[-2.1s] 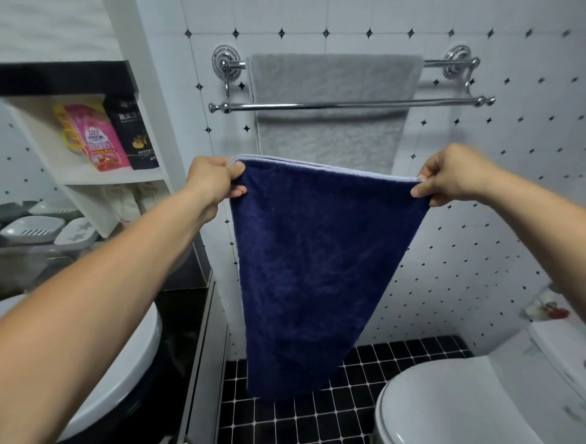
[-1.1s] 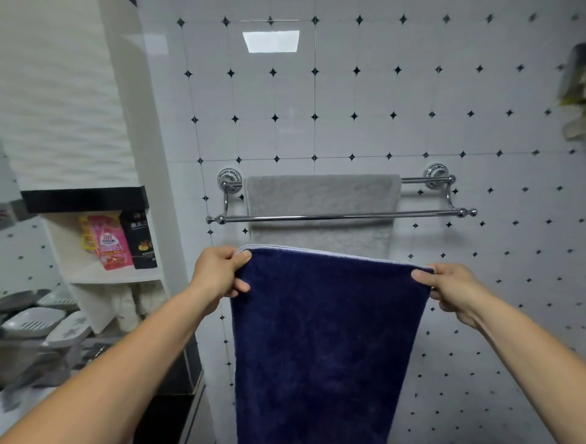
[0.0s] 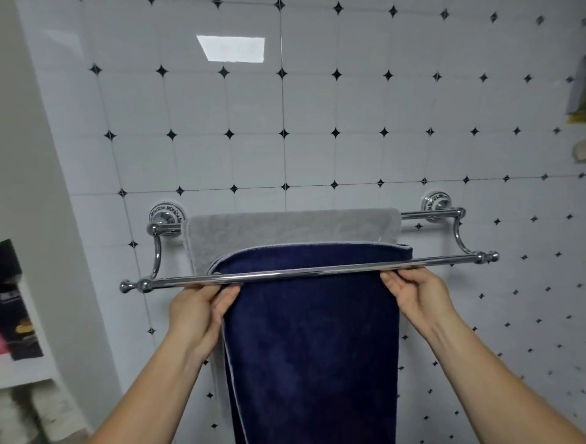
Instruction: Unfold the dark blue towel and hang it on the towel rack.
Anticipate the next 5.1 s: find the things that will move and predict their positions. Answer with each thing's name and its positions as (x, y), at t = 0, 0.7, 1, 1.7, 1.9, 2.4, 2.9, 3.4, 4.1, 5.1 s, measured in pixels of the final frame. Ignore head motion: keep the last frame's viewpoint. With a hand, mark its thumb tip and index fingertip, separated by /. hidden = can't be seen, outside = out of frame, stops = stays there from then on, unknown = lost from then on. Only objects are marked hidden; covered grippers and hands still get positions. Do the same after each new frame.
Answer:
dark blue towel: (313, 357) (318, 357) (319, 361) (324, 390) (324, 397) (318, 410) (320, 435) (311, 397) (312, 379) (321, 396)
left hand: (223, 284)/(224, 274) (240, 267)/(227, 267) (235, 266)/(216, 278) (230, 331)/(218, 354) (230, 375)/(222, 396) outside outside outside (206, 297)/(201, 307) (212, 317)/(210, 310)
right hand: (397, 274)/(395, 259) (389, 259)/(388, 260) (394, 256)/(401, 271) (405, 318)/(417, 334) (412, 360)/(424, 382) outside outside outside (385, 282)/(384, 286) (399, 274)/(414, 258)

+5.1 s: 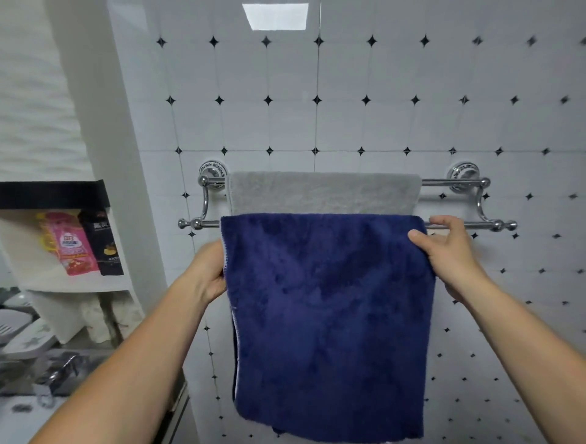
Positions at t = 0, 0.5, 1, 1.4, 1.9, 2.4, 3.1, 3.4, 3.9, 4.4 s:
dark blue towel: (330, 320) (333, 308) (323, 311) (319, 305) (325, 313) (321, 303) (324, 314) (322, 310) (318, 307) (329, 313)
left hand: (247, 252)/(246, 245) (252, 246)/(256, 243) (229, 252)/(233, 245) (228, 238)/(225, 234) (236, 225)/(236, 226) (238, 219)/(230, 222) (241, 257)/(241, 252) (238, 217)/(246, 220) (223, 223)/(227, 221) (238, 226)/(233, 228)
right hand: (411, 231)/(427, 219) (398, 224)/(400, 213) (415, 224)/(411, 235) (419, 232)/(414, 241) (412, 222)/(412, 228) (426, 228)/(423, 235) (421, 245)/(427, 240) (405, 214)/(401, 218) (410, 220)/(412, 222) (423, 220)/(421, 226)

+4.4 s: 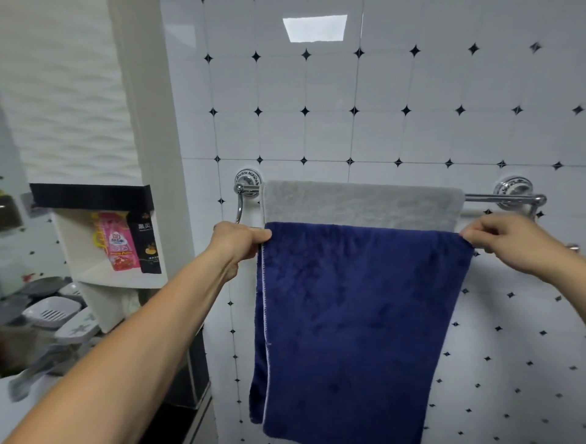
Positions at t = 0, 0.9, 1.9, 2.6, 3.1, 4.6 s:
left hand: (269, 234)/(264, 236) (272, 237)/(272, 239) (285, 236)/(276, 239) (271, 229)/(272, 234) (272, 236)/(266, 237) (271, 235)/(286, 222)
right hand: (464, 238)/(463, 245) (452, 239)/(467, 242) (474, 219)/(483, 239) (463, 232)/(479, 238) (470, 240)/(471, 225) (450, 250)/(443, 233)

